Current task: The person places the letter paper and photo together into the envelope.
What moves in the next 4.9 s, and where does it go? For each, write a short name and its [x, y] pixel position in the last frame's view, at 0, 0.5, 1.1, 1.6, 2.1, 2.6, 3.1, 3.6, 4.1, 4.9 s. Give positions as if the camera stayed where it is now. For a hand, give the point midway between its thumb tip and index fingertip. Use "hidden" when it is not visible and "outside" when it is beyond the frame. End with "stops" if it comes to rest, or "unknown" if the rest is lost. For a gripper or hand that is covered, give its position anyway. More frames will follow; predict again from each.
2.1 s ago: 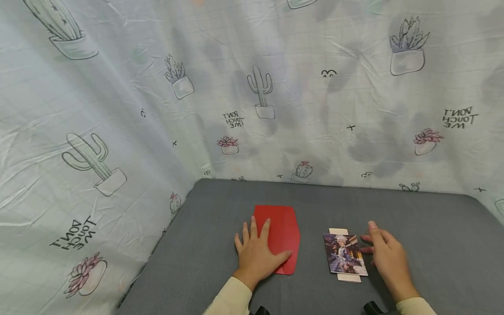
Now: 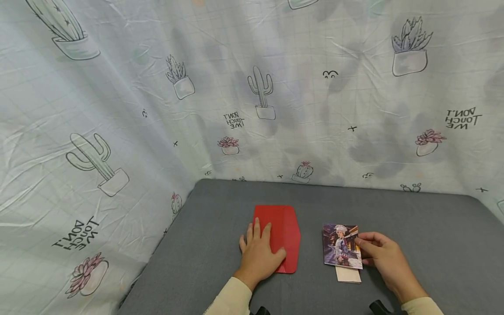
anime character photo: [342, 246] [340, 241] [334, 240] [326, 241] [319, 241] [313, 243] [307, 245] [301, 247] [299, 251] [295, 254]
right hand: [355, 240] [357, 240] [351, 237] [343, 238] [334, 237] [328, 239] [321, 241] [314, 243] [310, 246] [308, 250]

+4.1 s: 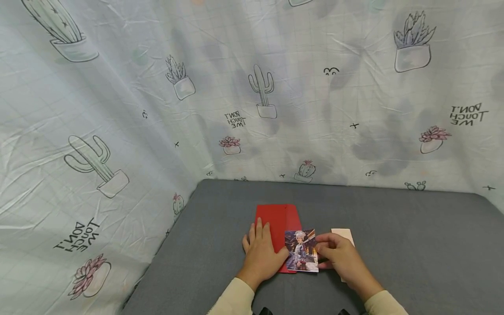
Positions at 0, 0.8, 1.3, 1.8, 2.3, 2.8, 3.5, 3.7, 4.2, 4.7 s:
anime character photo: [301, 250] [297, 253] [294, 253] [290, 253] stops
right hand: [313, 246] [310, 250] [307, 249] [303, 249] [300, 249] [296, 246] [294, 245] stops

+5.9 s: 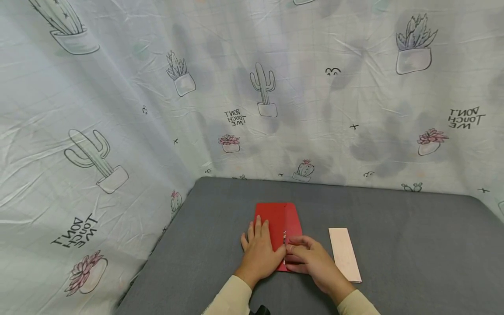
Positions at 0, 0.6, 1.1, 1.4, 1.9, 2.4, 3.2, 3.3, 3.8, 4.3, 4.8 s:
right hand: [286, 245] [287, 243] [289, 243] [301, 239] [321, 232] [335, 227] [352, 227] [352, 228] [351, 233] [347, 241] [348, 233]

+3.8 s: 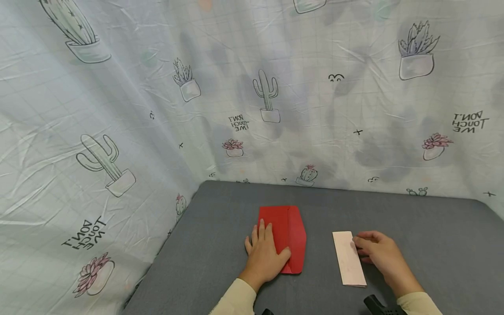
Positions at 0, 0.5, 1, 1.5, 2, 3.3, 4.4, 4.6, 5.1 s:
folded pale pink letter paper: [349, 258] [348, 256] [348, 248] [350, 248] [342, 247] [332, 250] [326, 246] [324, 246] [319, 245]
right hand: [356, 238] [351, 245] [352, 237] [357, 236] [351, 239] [338, 243] [334, 241] [333, 242] [328, 242]

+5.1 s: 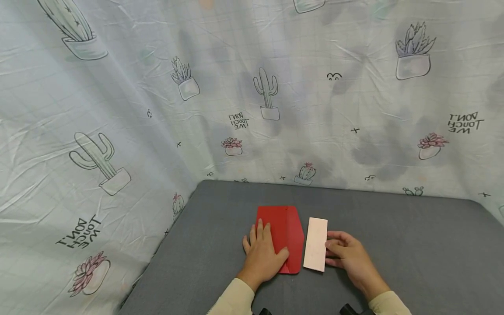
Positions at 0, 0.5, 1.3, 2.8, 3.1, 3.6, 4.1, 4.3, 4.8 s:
folded pale pink letter paper: [316, 244] [311, 244] [301, 244] [294, 246] [292, 247] stops
right hand: [325, 241] [320, 240] [309, 239] [300, 241] [298, 243] stops

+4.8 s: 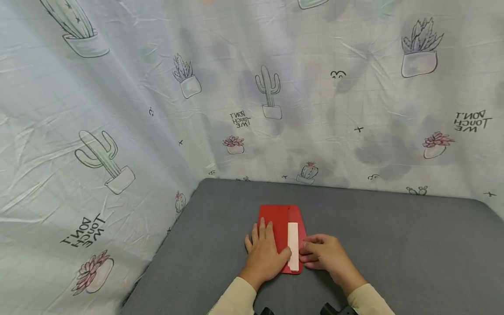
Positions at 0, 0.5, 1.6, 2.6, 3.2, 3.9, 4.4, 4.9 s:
right hand: [300, 245] [300, 241] [295, 246] [290, 254] [290, 250] [295, 240] [315, 237] [326, 249]

